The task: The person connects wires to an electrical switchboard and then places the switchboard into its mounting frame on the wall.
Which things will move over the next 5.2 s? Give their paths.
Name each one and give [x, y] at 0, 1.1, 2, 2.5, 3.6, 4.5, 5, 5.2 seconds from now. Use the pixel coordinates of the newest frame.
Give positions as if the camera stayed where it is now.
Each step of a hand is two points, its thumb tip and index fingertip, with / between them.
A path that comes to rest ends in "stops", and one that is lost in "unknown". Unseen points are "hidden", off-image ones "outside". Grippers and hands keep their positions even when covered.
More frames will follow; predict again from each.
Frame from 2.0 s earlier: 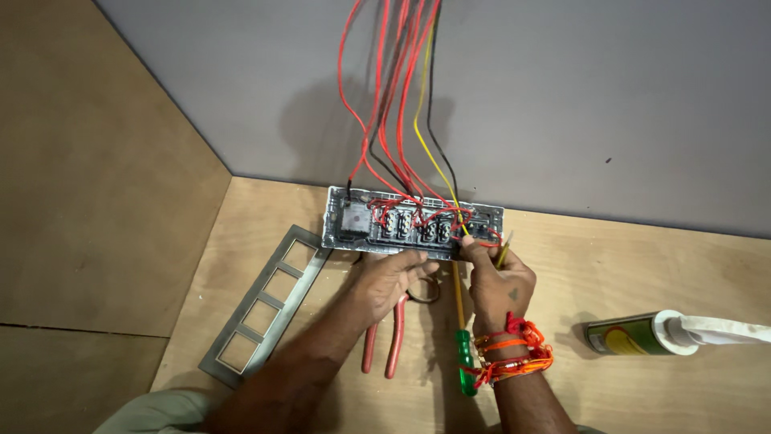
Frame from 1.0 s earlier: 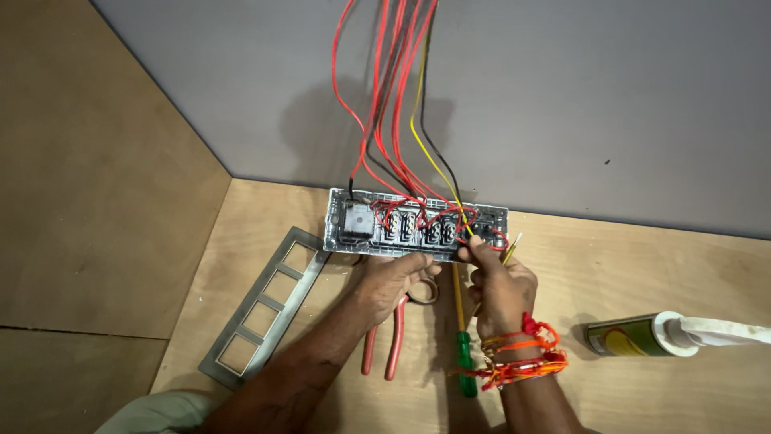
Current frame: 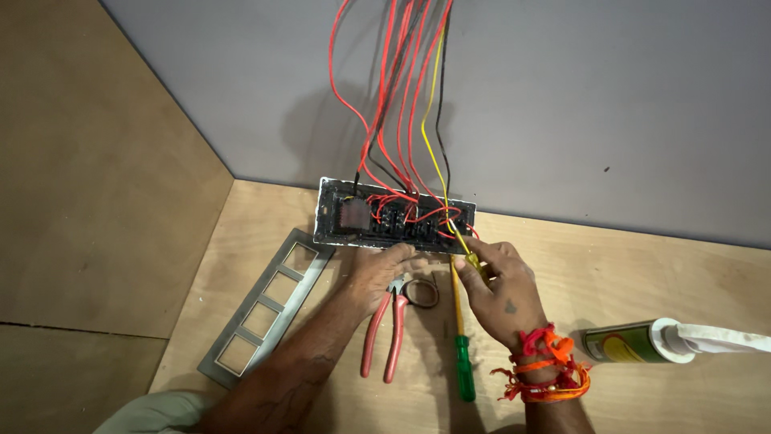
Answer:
black wired switchboard: [395, 217] [403, 217] [406, 217] [407, 218] [418, 229] stops
small yellow tester screwdriver: [470, 254] [484, 255] [477, 253] [481, 256] [486, 257] [486, 251] [485, 253] [500, 249]
left hand: [410, 249]/[413, 242] [415, 251]/[416, 242] [417, 249]/[413, 238] [418, 248]/[418, 233] [421, 260]/[428, 248] stops
right hand: [458, 262]/[467, 240] [465, 248]/[482, 238] [479, 247]/[480, 252] [474, 251]/[482, 245] [470, 252]/[477, 253] [477, 249]/[478, 247] [473, 252]/[478, 250] [478, 257]/[484, 241]

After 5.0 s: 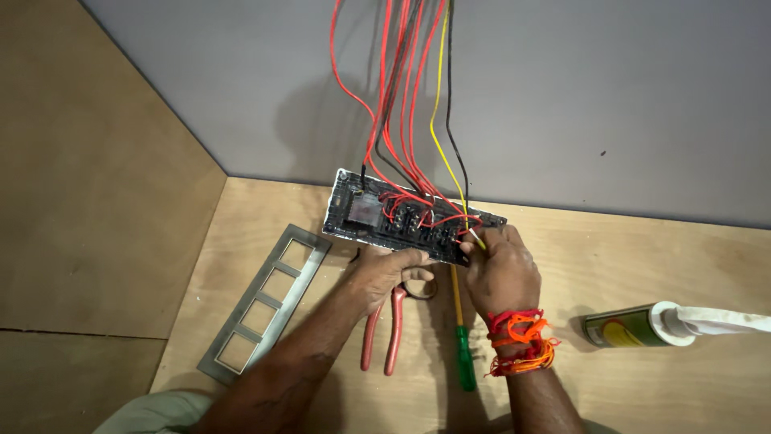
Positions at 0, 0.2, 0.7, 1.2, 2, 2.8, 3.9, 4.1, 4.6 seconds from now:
small yellow tester screwdriver: [481, 244] [496, 240] [489, 250] [483, 248] [490, 231] stops
right hand: [468, 243]/[474, 241] [474, 249]/[479, 232] [474, 249]/[488, 235] [468, 246]/[481, 238] [473, 233]/[500, 196] [478, 230]/[508, 198] [486, 227]/[512, 182] [479, 224]/[508, 196] [477, 226]/[505, 198]

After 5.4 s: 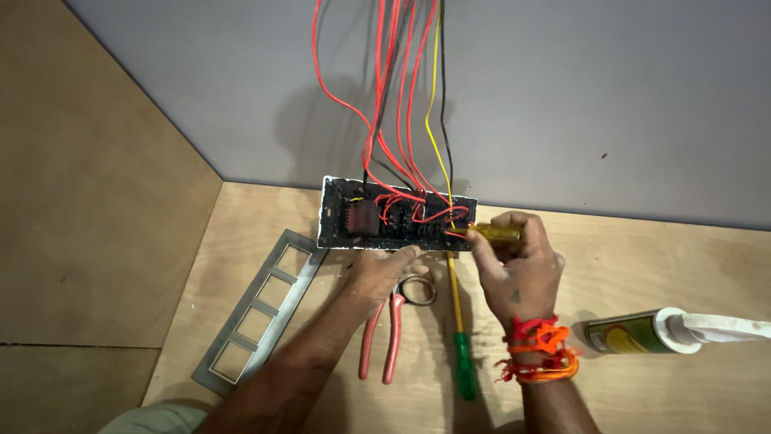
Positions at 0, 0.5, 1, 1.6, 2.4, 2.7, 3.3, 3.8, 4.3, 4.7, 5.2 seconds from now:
black wired switchboard: [398, 217] [390, 215] [398, 216] [391, 212] [389, 209] [387, 208] [385, 207] [384, 211] [388, 214] stops
small yellow tester screwdriver: [492, 233] [472, 246] [478, 253] [462, 254] [444, 248] stops
left hand: [415, 249]/[420, 242] [405, 245]/[407, 239] [408, 251]/[403, 247] [401, 244]/[394, 228] [395, 241]/[391, 244] [391, 241]/[391, 240] [390, 240]/[390, 238] [392, 239]/[395, 235] [395, 242]/[396, 240] stops
right hand: [472, 230]/[495, 225] [457, 255]/[474, 238] [455, 247]/[478, 247] [453, 249]/[464, 253] [447, 249]/[447, 262] [437, 258]/[444, 257] [435, 255]/[443, 261] [438, 253]/[446, 248] [446, 254]/[440, 265] [442, 258]/[449, 251] [446, 259]/[440, 267]

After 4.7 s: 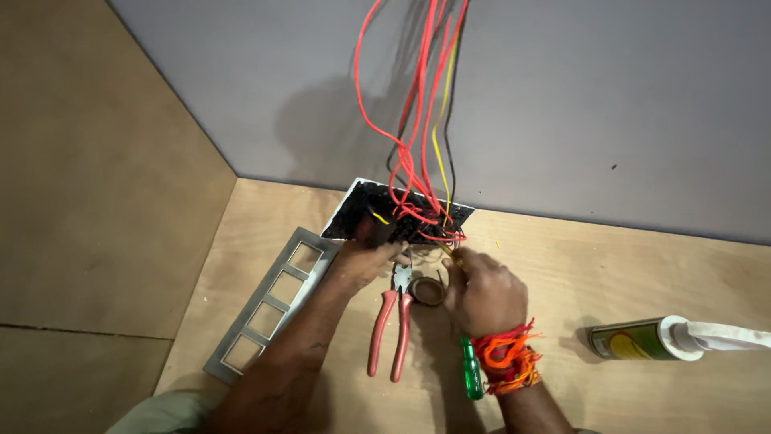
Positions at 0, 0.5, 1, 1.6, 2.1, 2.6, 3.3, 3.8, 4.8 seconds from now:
black wired switchboard: [399, 216] [400, 218] [395, 218] [397, 218] [397, 218] [402, 216] [410, 214] [394, 207] [424, 240]
small yellow tester screwdriver: [449, 253] [446, 256] [445, 253] [449, 252] [450, 254] [460, 248] [514, 265] [515, 250] [498, 300]
left hand: [403, 244]/[403, 243] [405, 247]/[405, 246] [399, 247]/[401, 237] [400, 250]/[400, 242] [404, 248]/[408, 238] [412, 243]/[422, 240] [414, 240]/[430, 237] [285, 191]/[324, 195] [323, 174]/[360, 198]
right hand: [450, 263]/[457, 257] [453, 265]/[446, 272] [446, 258]/[450, 265] [453, 253]/[447, 262] [448, 253]/[455, 257] [455, 250]/[464, 251] [527, 227]/[503, 231] [499, 237]/[493, 237] [547, 222]/[506, 235]

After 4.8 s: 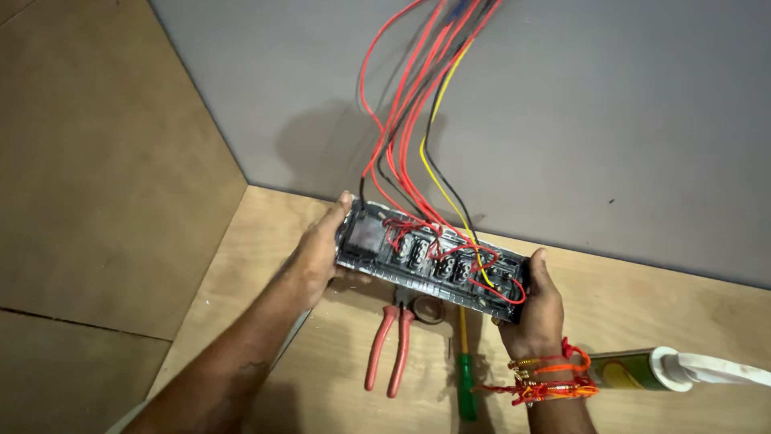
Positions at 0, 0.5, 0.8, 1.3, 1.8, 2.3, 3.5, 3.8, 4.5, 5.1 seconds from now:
black wired switchboard: [431, 259] [429, 273] [432, 275] stops
left hand: [344, 193]/[375, 217] [349, 213]/[387, 233] [349, 212]/[390, 234] [341, 211]/[387, 235] [347, 201]/[386, 231] [344, 203]/[391, 234] [338, 207]/[388, 238] [340, 206]/[388, 238] [347, 204]/[388, 235] [344, 203]/[396, 238]

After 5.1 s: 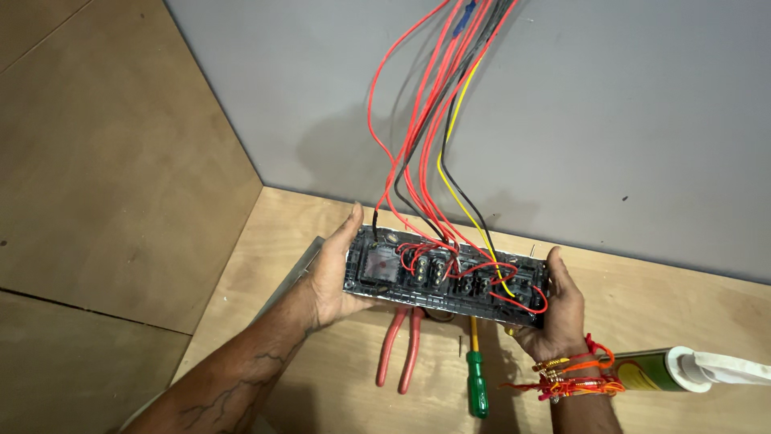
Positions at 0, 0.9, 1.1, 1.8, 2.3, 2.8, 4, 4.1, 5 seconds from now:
black wired switchboard: [447, 276] [451, 279] [449, 278] [456, 267] [452, 256] [446, 254] [451, 257] [450, 254] [454, 251]
small yellow tester screwdriver: [511, 330] [516, 332] [515, 332] [524, 323] [521, 327] [512, 330] [526, 336] stops
left hand: [354, 204]/[407, 238] [358, 205]/[411, 240] [360, 204]/[413, 241] [366, 234]/[393, 235] [387, 247]/[404, 248] [373, 244]/[383, 239] [387, 253]/[389, 242] [384, 246]/[387, 232] [390, 248]/[393, 241]
right hand: [559, 249]/[510, 260] [562, 250]/[512, 262] [559, 247]/[512, 260] [573, 239]/[525, 250] [554, 246]/[517, 262] [540, 250]/[508, 268] [543, 256]/[517, 274] [544, 256]/[518, 275] [553, 253]/[524, 274]

